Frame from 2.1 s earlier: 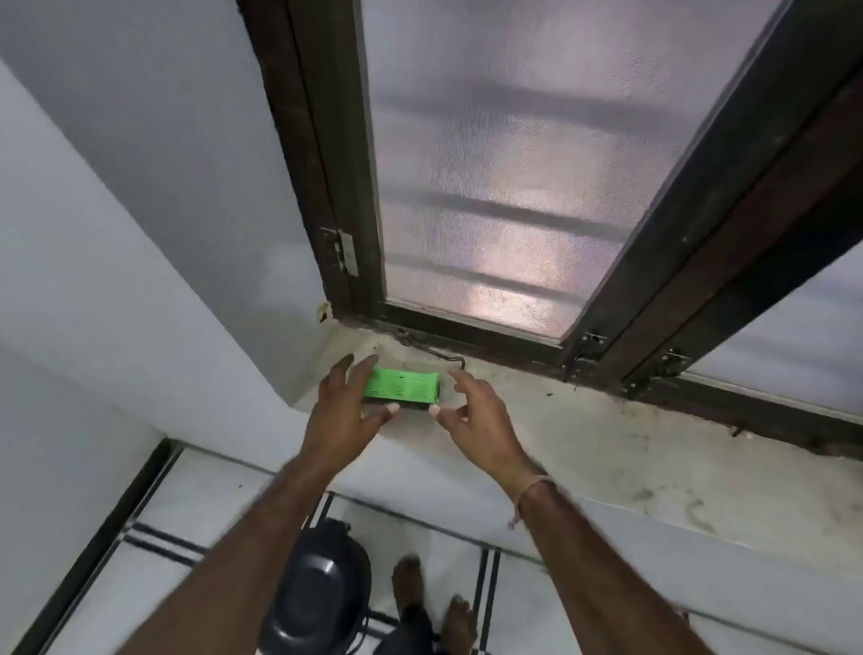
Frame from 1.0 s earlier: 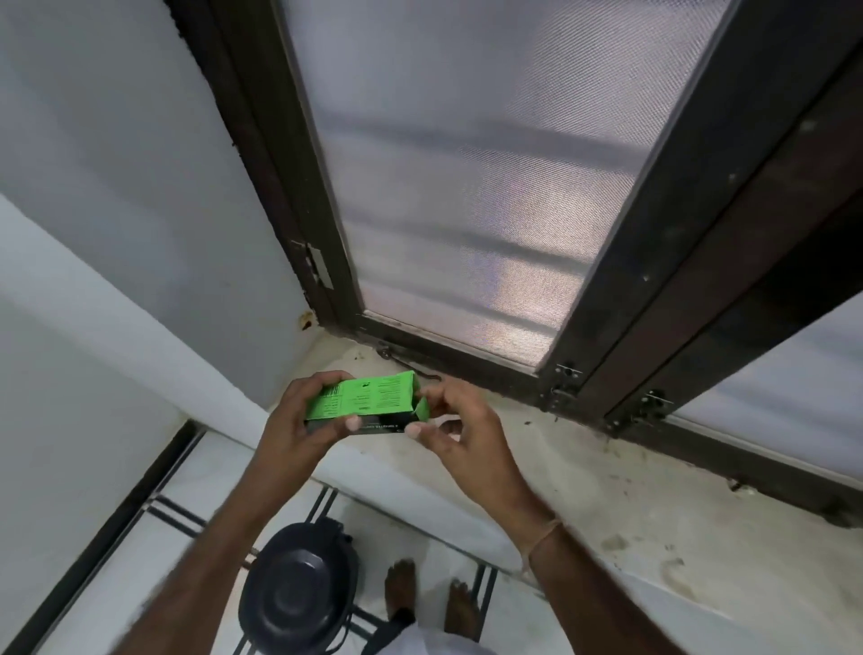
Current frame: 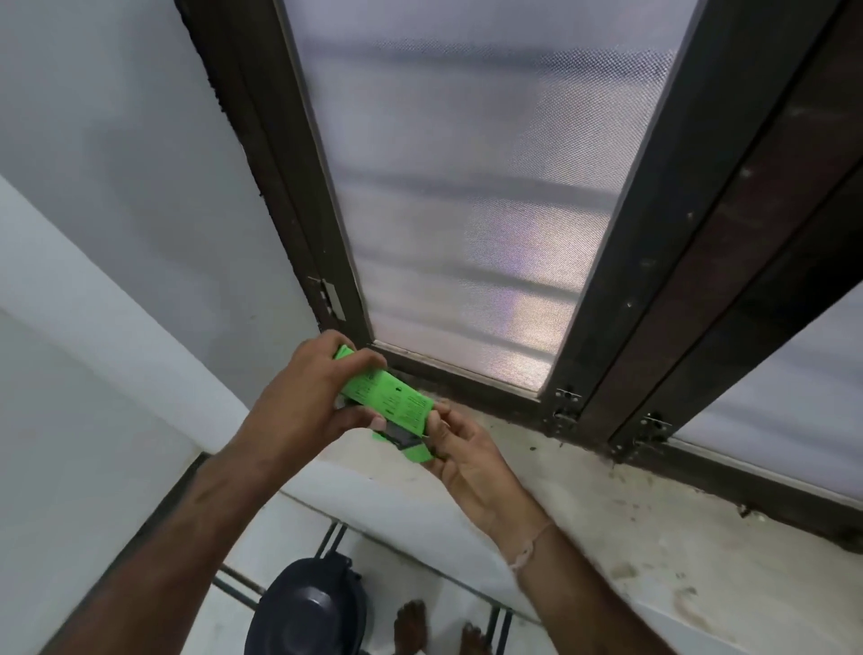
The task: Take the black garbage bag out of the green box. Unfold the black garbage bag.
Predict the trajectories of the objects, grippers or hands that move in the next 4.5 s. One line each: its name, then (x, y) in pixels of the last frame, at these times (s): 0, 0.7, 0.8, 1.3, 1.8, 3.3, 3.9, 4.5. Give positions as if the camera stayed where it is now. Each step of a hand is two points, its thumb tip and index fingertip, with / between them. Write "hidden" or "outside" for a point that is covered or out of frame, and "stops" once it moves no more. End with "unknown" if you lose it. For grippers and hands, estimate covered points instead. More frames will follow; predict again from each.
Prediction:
green cardboard box: (384, 401) (349, 388) (339, 384) (334, 380) (331, 376) (366, 410) stops
roll of black garbage bags: hidden hidden hidden (387, 388) (394, 377) (406, 442) (411, 485) (338, 526)
black garbage bag: hidden hidden hidden hidden hidden hidden (449, 469) (380, 509)
left hand: (386, 416)/(389, 361) (348, 402)/(350, 361) (336, 406)/(341, 371) (321, 402)/(333, 366) (326, 399)/(332, 363) (385, 417)/(411, 409) (398, 443)/(435, 443) (327, 454)/(372, 466)
right hand: (429, 413)/(415, 407) (409, 403)/(405, 393) (402, 406)/(394, 388) (392, 386)/(391, 379) (436, 375)/(431, 373) (409, 423)/(409, 428) (469, 426)/(454, 423) (398, 446)/(375, 454)

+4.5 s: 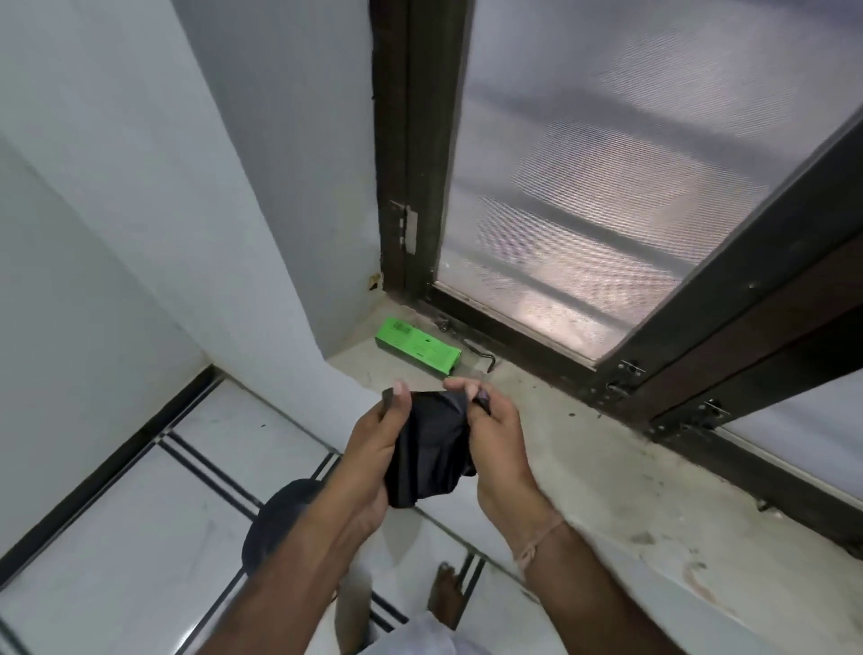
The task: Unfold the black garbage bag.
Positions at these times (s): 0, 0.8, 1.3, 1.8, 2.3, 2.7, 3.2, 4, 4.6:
roll of black garbage bags: (402, 448) (319, 477) (303, 507) (300, 508) (295, 500) (293, 503) (293, 510) (302, 524) (294, 492)
black garbage bag: (442, 440) (376, 472) (362, 497) (350, 498) (354, 498) (344, 508) (346, 511) (342, 527) (367, 525)
left hand: (403, 379)/(435, 400) (314, 406)/(365, 427) (292, 430)/(354, 450) (276, 434)/(350, 454) (272, 428)/(346, 453) (271, 430)/(343, 453) (280, 436)/(341, 457) (300, 457)/(329, 470) (280, 424)/(290, 442)
right hand: (465, 386)/(442, 389) (394, 426)/(390, 441) (377, 449)/(373, 477) (351, 443)/(338, 460) (379, 452)/(364, 462) (333, 460)/(338, 475) (345, 449)/(332, 460) (330, 463)/(332, 463) (386, 455)/(385, 456)

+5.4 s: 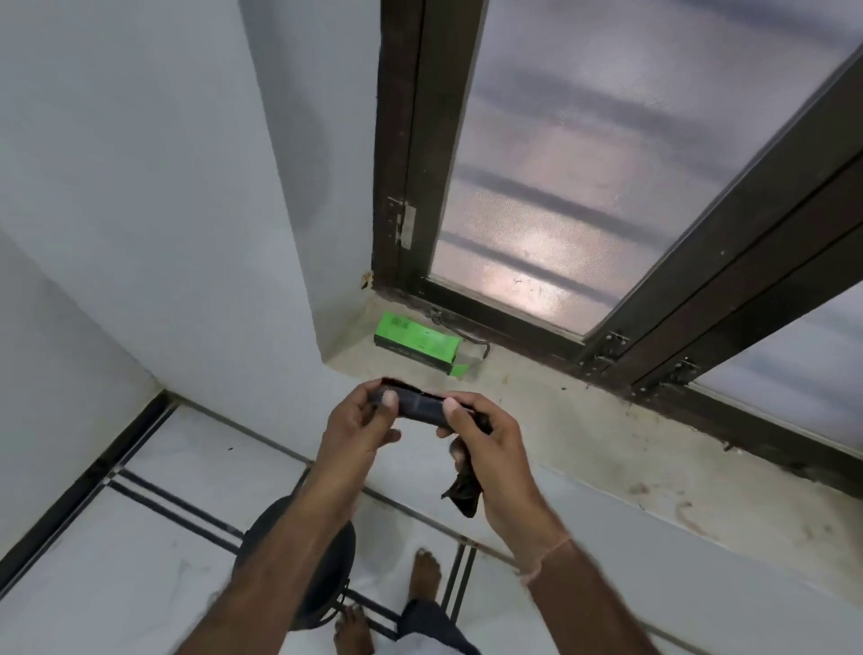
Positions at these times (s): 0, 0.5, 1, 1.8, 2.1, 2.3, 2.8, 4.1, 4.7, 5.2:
green cardboard box: (417, 343) (423, 341) (415, 332) (436, 333) (440, 334) (442, 335) (436, 346) (423, 352) stops
roll of black garbage bags: (422, 406) (505, 352) (494, 344) (481, 325) hidden hidden hidden hidden hidden hidden
black garbage bag: (465, 479) (528, 416) (532, 388) (521, 379) (523, 369) (519, 374) (532, 376) (487, 396) (353, 456) (12, 621)
left hand: (396, 391)/(400, 385) (430, 357)/(419, 321) (427, 346)/(410, 318) (449, 351)/(431, 317) (450, 350)/(433, 318) (453, 350)/(438, 315) (436, 371)/(423, 335) (434, 370)/(415, 329) (354, 415)/(362, 428) outside
right hand: (449, 403)/(439, 399) (521, 358)/(520, 350) (506, 343)/(501, 328) (498, 317)/(499, 321) (487, 337)/(492, 310) (484, 338)/(488, 317) (488, 342)/(483, 318) (466, 362)/(469, 352) (358, 387)/(335, 412) (93, 580)/(93, 586)

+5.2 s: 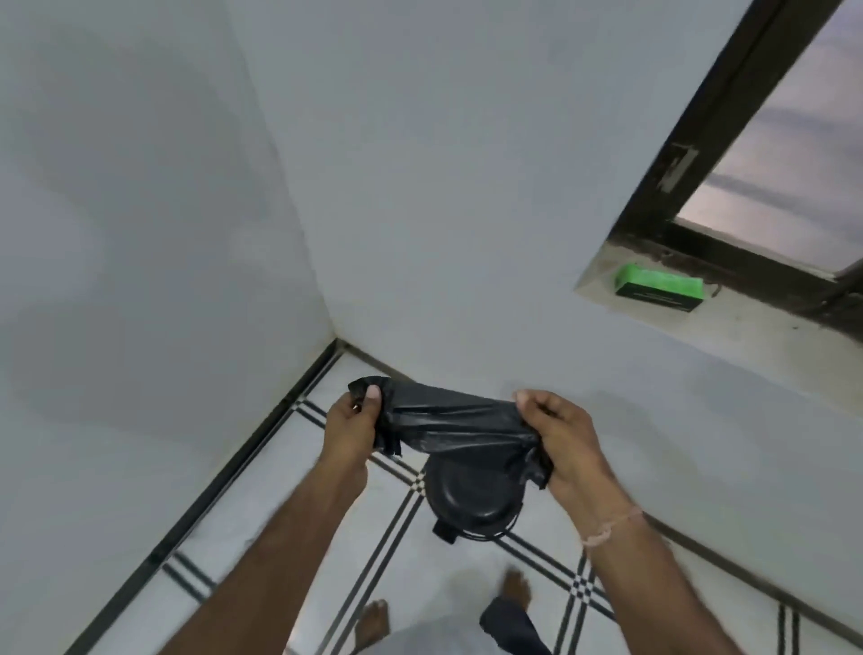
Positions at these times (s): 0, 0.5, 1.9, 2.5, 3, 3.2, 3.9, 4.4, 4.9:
black garbage bag: (452, 421) (436, 511) (325, 542) (299, 579) (342, 554) (328, 585) (346, 574) (359, 535) (354, 533)
left hand: (375, 386)/(386, 392) (422, 455)/(429, 481) (334, 478)/(320, 468) (297, 464)/(311, 480) (267, 471)/(306, 489) (333, 503)/(364, 533) (340, 515)/(377, 521) (293, 479)/(317, 502) (279, 455)/(306, 485)
right hand: (511, 398)/(510, 403) (453, 455)/(456, 450) (343, 497)/(347, 507) (338, 497)/(339, 502) (429, 465)/(400, 495) (391, 460)/(375, 496) (357, 524)/(362, 534) (439, 531)/(425, 526) (460, 490)/(451, 470)

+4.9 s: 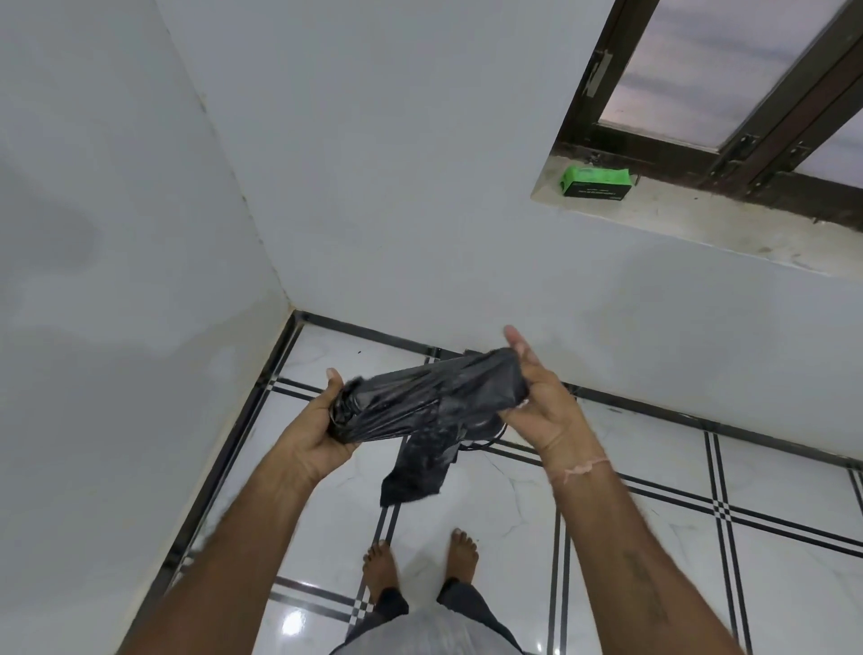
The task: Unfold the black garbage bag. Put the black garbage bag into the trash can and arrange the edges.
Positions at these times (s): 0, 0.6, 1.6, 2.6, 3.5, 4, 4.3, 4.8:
black garbage bag: (429, 405) (427, 413) (394, 403) (450, 342) (474, 375) (465, 390) (468, 391) (470, 380)
left hand: (343, 364)/(374, 382) (313, 379)/(347, 394) (275, 352)/(342, 380) (367, 298)/(398, 319) (417, 356)/(443, 361) (447, 383)/(447, 379) (431, 377)/(435, 369) (436, 353)/(433, 367)
right hand: (505, 348)/(495, 334) (538, 359)/(517, 366) (456, 329)/(431, 370) (527, 302)/(497, 311) (539, 392)/(510, 381) (475, 384)/(473, 388) (504, 385)/(504, 385) (512, 361)/(497, 381)

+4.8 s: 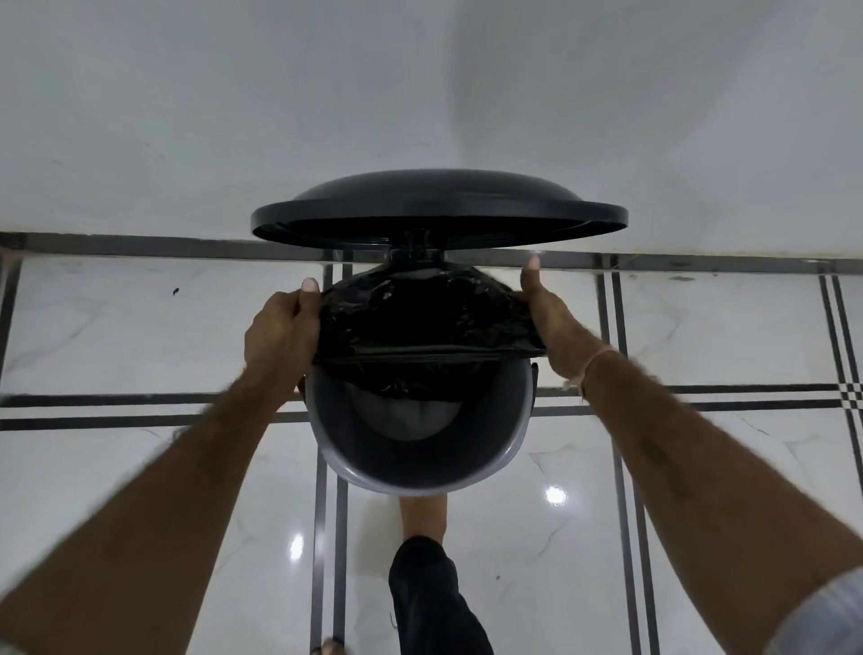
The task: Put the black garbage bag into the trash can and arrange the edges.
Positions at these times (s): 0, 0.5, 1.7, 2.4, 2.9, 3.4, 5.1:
black garbage bag: (425, 328) (424, 348) (416, 376) (418, 377) (423, 361) (420, 373) (420, 372)
left hand: (309, 281)/(318, 317) (301, 368)/(302, 365) (331, 461)/(336, 470) (348, 465)/(356, 467) (358, 461)/(358, 461) (323, 425)/(337, 433) (332, 457)/(365, 459)
right hand: (525, 252)/(491, 305) (535, 364)/(524, 373) (478, 451)/(480, 467) (484, 482)/(470, 485) (480, 469)/(465, 444) (519, 439)/(506, 441) (493, 464)/(460, 464)

